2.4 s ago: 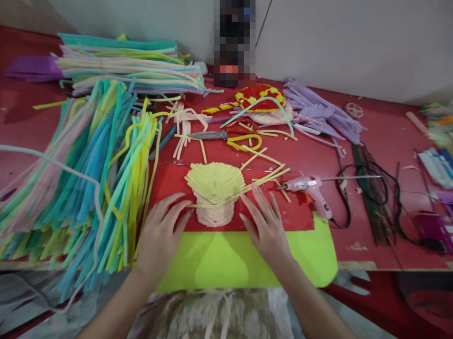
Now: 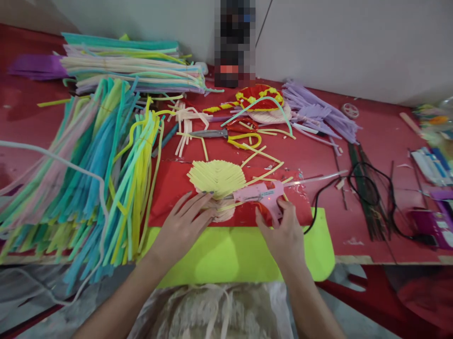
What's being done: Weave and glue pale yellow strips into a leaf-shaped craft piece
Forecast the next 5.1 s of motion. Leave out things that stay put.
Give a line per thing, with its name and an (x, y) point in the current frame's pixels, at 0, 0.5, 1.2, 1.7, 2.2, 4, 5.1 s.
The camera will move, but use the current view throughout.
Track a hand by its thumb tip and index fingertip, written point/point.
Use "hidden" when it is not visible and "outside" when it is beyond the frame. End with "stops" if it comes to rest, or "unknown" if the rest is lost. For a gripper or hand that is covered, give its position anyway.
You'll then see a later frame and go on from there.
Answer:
pink hot glue gun: (263, 196) (255, 197) (260, 197) (265, 197) (269, 195) (317, 182) (315, 183)
right hand: (257, 211)/(273, 200) (254, 212)/(266, 203) (259, 214)/(270, 204) (264, 213)/(275, 204) (268, 212)/(279, 203) (311, 192)/(330, 185) (263, 195)/(249, 191)

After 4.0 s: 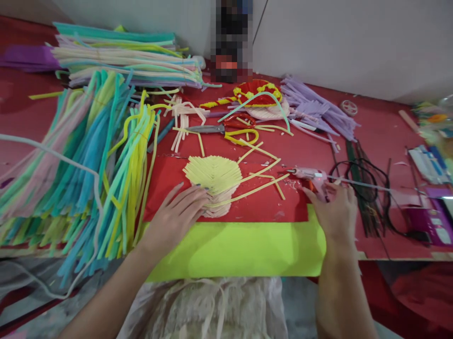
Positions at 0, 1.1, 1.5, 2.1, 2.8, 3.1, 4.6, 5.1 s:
long pale yellow pipe cleaner: (242, 196) (242, 193) (243, 190) (242, 188) (240, 190) (240, 191) (241, 182) (241, 182)
left hand: (199, 210)/(209, 200) (190, 204)/(201, 192) (199, 215)/(203, 200) (202, 214)/(209, 201) (205, 214)/(210, 201) (205, 214)/(210, 201) (216, 219)/(217, 199) (220, 219)/(221, 198)
right hand: (307, 188)/(326, 182) (259, 191)/(245, 187) (262, 186)/(248, 183) (262, 184)/(248, 181) (259, 188)/(246, 183) (254, 188)/(245, 186) (248, 184)/(243, 182) (247, 184)/(245, 183)

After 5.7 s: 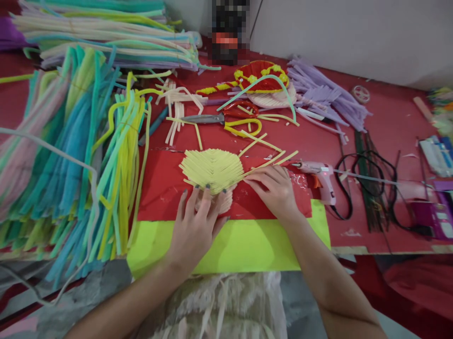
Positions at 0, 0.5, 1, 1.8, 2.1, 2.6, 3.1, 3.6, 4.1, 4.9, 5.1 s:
left hand: (222, 216)/(223, 193) (222, 217)/(223, 193) (222, 216)/(222, 194) (219, 219)/(216, 194) (209, 217)/(208, 192) (201, 216)/(208, 197) (202, 218)/(206, 195) (203, 219)/(204, 195) (204, 219)/(206, 197) (203, 219)/(208, 197) (193, 213)/(202, 193)
right hand: (249, 180)/(246, 179) (249, 180)/(247, 178) (234, 207)/(229, 187) (232, 208)/(224, 188) (229, 211)/(219, 193) (225, 215)/(218, 195) (224, 214)/(215, 196) stops

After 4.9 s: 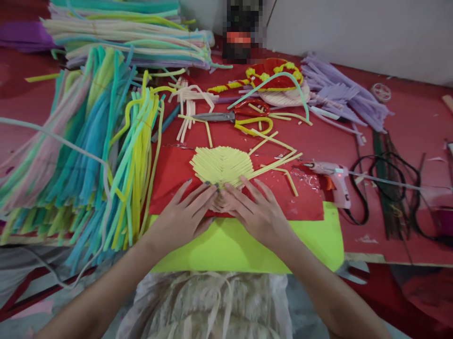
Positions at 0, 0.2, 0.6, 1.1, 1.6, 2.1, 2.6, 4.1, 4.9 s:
left hand: (211, 216)/(217, 194) (202, 209)/(211, 190) (212, 214)/(221, 195) (217, 214)/(226, 195) (223, 211)/(231, 193) (223, 211)/(231, 193) (224, 212)/(230, 192) (222, 215)/(229, 193) (221, 218)/(232, 192)
right hand: (234, 210)/(223, 193) (233, 209)/(223, 193) (232, 212)/(223, 193) (242, 209)/(244, 185) (241, 210)/(242, 183) (244, 209)/(241, 185) (244, 208)/(241, 185) unknown

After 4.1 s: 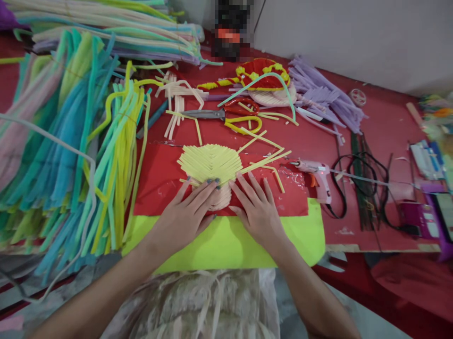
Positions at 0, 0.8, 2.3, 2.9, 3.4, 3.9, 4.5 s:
pale yellow woven leaf piece: (210, 173) (210, 173) (212, 177) (220, 171) (198, 183) (204, 183) (206, 177)
long pale yellow pipe cleaner: (242, 172) (242, 172) (244, 172) (266, 159) (153, 145) (161, 157) (160, 154)
left hand: (212, 213)/(219, 191) (211, 217)/(221, 190) (224, 165)/(231, 142) (238, 158)/(232, 142) (183, 177)/(173, 172) (164, 199)/(163, 189) (213, 202)/(217, 172)

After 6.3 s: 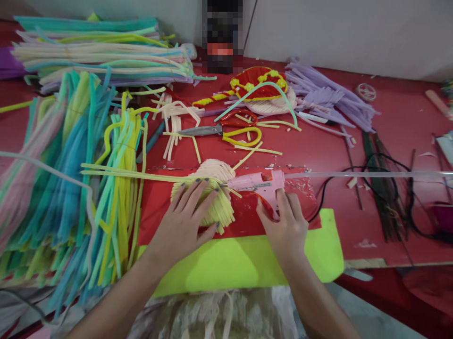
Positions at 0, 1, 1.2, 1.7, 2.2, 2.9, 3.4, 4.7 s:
pink hot glue gun: (263, 186) (269, 196) (270, 198) (273, 202) (276, 206) (277, 195) (272, 193) (274, 198)
right hand: (262, 201)/(272, 187) (268, 210)/(279, 196) (269, 212)/(280, 199) (271, 216)/(283, 203) (276, 220)/(287, 208) (269, 209)/(288, 196) (266, 208)/(281, 195) (268, 214)/(286, 202)

